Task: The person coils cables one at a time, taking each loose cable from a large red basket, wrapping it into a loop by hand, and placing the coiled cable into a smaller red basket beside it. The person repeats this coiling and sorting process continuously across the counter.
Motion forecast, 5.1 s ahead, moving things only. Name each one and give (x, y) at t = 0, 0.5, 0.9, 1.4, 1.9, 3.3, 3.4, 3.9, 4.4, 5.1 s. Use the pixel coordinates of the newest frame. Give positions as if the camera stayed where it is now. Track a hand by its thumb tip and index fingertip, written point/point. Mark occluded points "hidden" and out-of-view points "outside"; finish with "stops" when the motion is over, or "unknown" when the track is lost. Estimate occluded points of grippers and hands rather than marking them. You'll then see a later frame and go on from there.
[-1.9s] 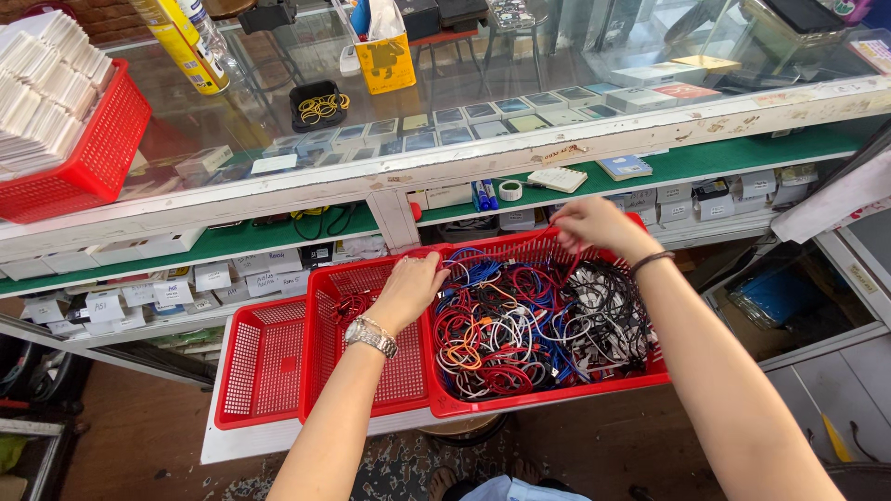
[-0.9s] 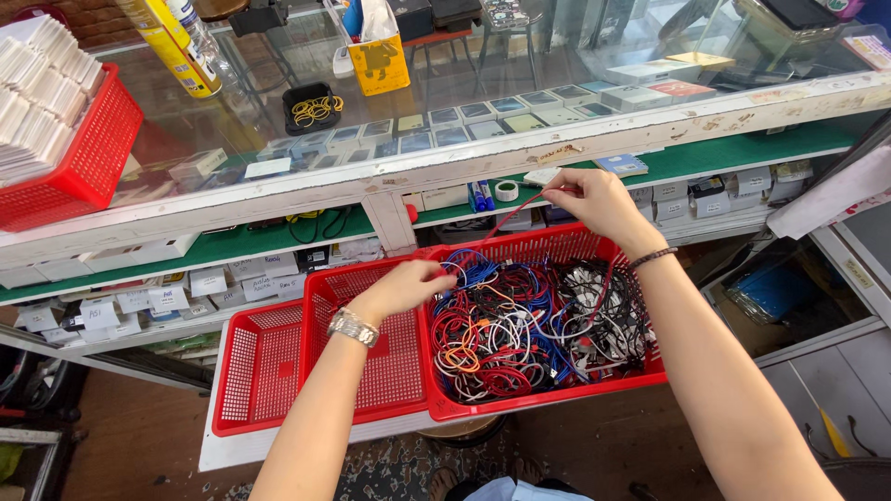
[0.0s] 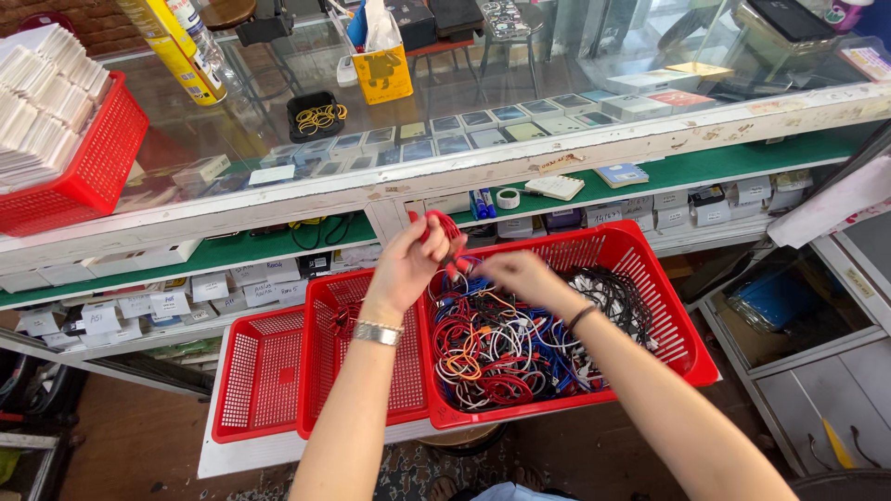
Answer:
red charging cable: (445, 239) (446, 262) (383, 262) (353, 292) (337, 301) (350, 304) (344, 296) (344, 313) stops
blue charging cable: (470, 275) (470, 275) (470, 275) (470, 275) (470, 275) (470, 275) (470, 275) (486, 260) (505, 243) (522, 254)
left hand: (422, 216)/(437, 231) (428, 239)/(441, 259) (392, 249)/(394, 261) (360, 278)/(367, 294) (315, 276)/(340, 292) (358, 310)/(360, 300) (370, 295)/(372, 285) (419, 274)/(422, 269) (468, 305)/(469, 288) (494, 271)/(483, 230)
right hand: (483, 271)/(475, 272) (485, 240)/(473, 244) (417, 302)/(421, 296) (383, 282)/(378, 282) (352, 321)/(356, 287) (365, 278)/(369, 268) (417, 253)/(420, 252) (466, 289)/(465, 275) (523, 233)/(535, 230) (548, 234)/(542, 236)

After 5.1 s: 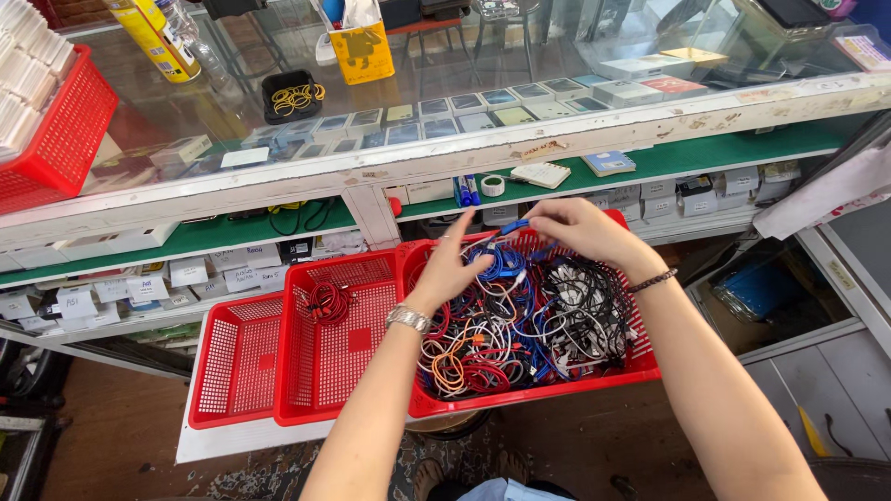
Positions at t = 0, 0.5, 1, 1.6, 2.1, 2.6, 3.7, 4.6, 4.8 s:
blue charging cable: (507, 244) (576, 220) (457, 287) (489, 268) (496, 251) (474, 249) (474, 232) (470, 231) (466, 224)
left hand: (479, 259)/(469, 218) (500, 294)/(480, 255) (445, 263)/(453, 275) (477, 269)/(480, 282) (485, 227)/(494, 249) (460, 243)/(472, 259) (435, 206)/(449, 213) (430, 242)/(432, 243) (441, 242)/(444, 244)
right hand: (533, 224)/(528, 225) (616, 194)/(605, 194) (539, 260)/(550, 285) (513, 248)/(523, 247) (516, 251)/(501, 236) (479, 258)/(480, 226) (522, 272)/(521, 285) (568, 258)/(565, 239) (491, 250)/(495, 224)

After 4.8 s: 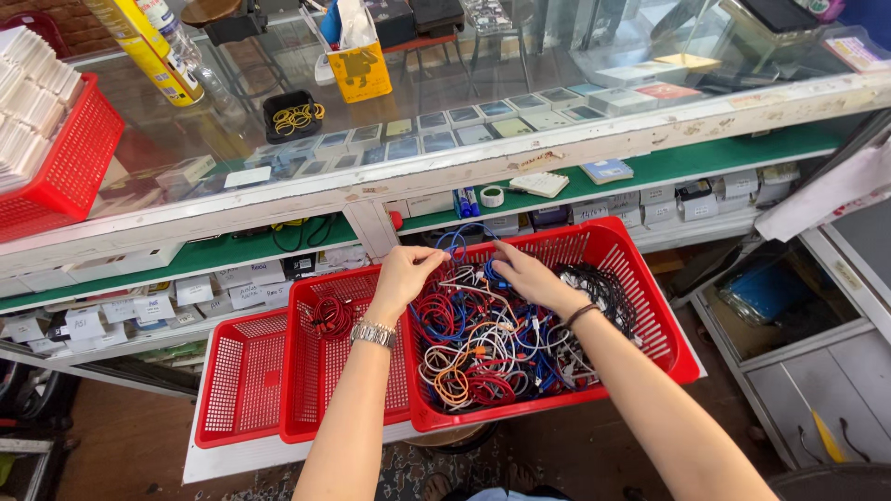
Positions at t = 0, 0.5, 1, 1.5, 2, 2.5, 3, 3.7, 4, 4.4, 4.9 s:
blue charging cable: (466, 237) (473, 264) (489, 250) (482, 221) (465, 231) (461, 263) (467, 232) (456, 254) (463, 227) (459, 235) (429, 253)
left hand: (442, 256)/(445, 256) (483, 291)/(474, 293) (394, 257)/(396, 257) (421, 255)/(423, 261) (449, 232)/(454, 244) (464, 248)/(475, 254) (450, 239)/(466, 261) (450, 261)/(447, 272) (437, 206)/(453, 214) (479, 255)/(472, 253) (440, 268)/(430, 270)
right hand: (493, 262)/(496, 236) (468, 243)/(467, 246) (591, 239)/(600, 262) (592, 178)/(586, 196) (494, 235)/(489, 242) (480, 228)/(479, 229) (528, 197)/(528, 195) (528, 236)/(525, 234) (498, 289)/(497, 310) (533, 293)/(527, 296) (639, 208)/(628, 211)

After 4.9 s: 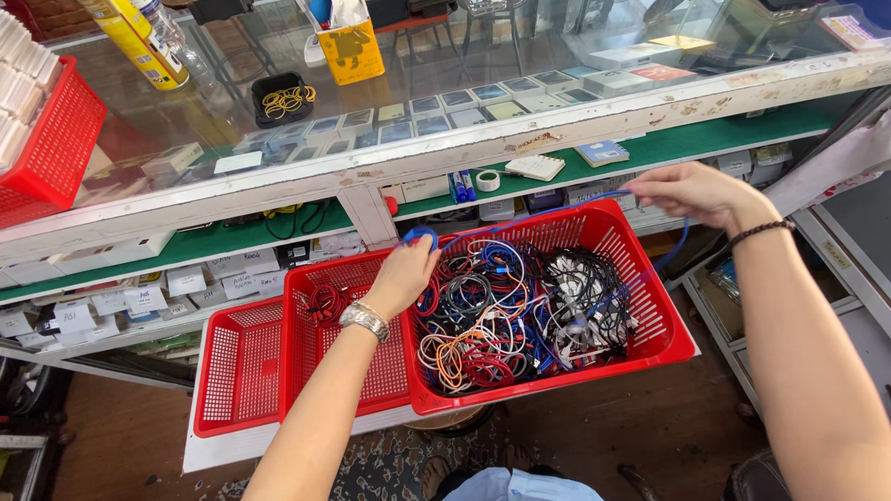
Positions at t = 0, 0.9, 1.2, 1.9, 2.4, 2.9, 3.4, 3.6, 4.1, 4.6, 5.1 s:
blue charging cable: (426, 238) (470, 273) (444, 276) (428, 226) (446, 265) (383, 209) (362, 214) (333, 251) (325, 265) (338, 267) (355, 284)
left hand: (438, 253)/(428, 256) (454, 259)/(455, 278) (431, 262)/(440, 286) (450, 248)/(439, 244) (429, 245)/(428, 268) (404, 203)/(405, 222) (328, 197)/(348, 213) (355, 247)/(351, 263) (303, 247)/(313, 265) (335, 258)/(348, 266) (357, 283)/(367, 293)
right hand: (637, 189)/(625, 193) (502, 259)/(491, 242) (532, 214)/(528, 226) (539, 271)/(539, 275) (609, 181)/(611, 182) (502, 297)/(499, 304) (415, 313)/(406, 316) (363, 301)/(356, 306) (351, 277)/(337, 268) (363, 280)/(356, 277) (371, 277)/(368, 276)

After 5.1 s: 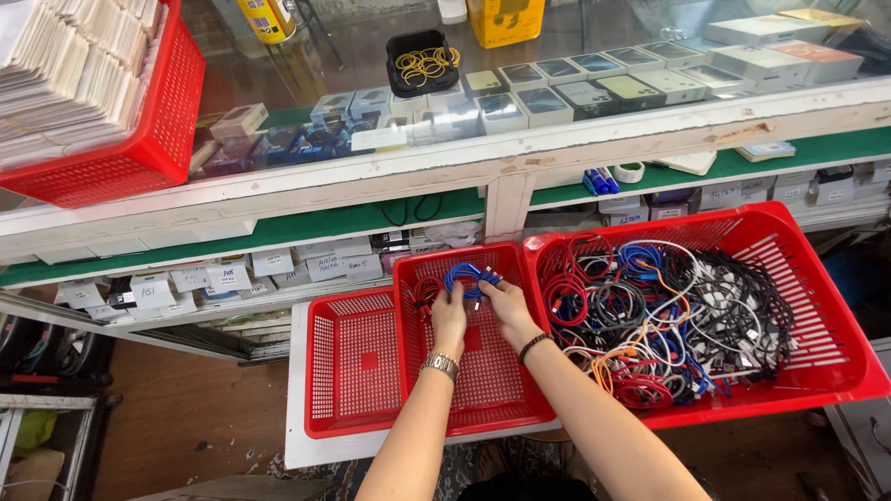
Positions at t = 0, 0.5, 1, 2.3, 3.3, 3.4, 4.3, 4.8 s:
blue charging cable: (468, 281) (471, 288) hidden (498, 299) stops
red multi-head charging cable: hidden hidden hidden (578, 210) (644, 284) (640, 263) (588, 259) (551, 256)
left hand: (457, 277)/(463, 286) (479, 326)/(473, 296) (496, 262)/(496, 262) (569, 198)/(587, 213) (633, 257)/(627, 284) (633, 242)/(631, 272) (581, 245)/(585, 278) (552, 234)/(565, 215)
right hand: (474, 271)/(469, 269) (484, 277)/(487, 271) (539, 239)/(541, 252) (606, 233)/(583, 261) (696, 261)/(672, 224) (666, 261)/(640, 252) (616, 248)/(603, 254) (566, 288)/(554, 292)

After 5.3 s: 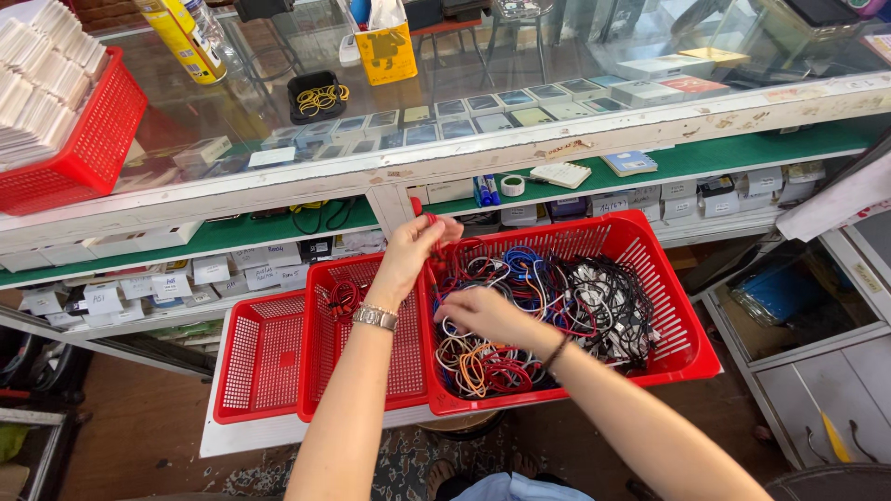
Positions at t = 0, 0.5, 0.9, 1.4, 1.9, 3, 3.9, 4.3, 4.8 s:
red multi-head charging cable: (439, 242) (478, 236) (485, 254) (507, 258) (461, 226) (467, 220) (457, 239) (459, 238) (440, 253)
left hand: (441, 221)/(456, 224) (451, 206)/(467, 213) (491, 273)/(478, 254) (484, 259)/(467, 268) (424, 202)/(412, 220) (416, 225)/(447, 248) (408, 232)/(416, 239) (389, 253)/(395, 259) (436, 253)/(435, 266)
right hand: (448, 308)/(443, 314) (499, 247)/(494, 257) (526, 256)/(517, 263) (545, 268)/(539, 247) (565, 333)/(570, 323) (475, 233)/(474, 245) (500, 263)/(499, 279) (631, 222)/(622, 236) (486, 251)/(488, 251)

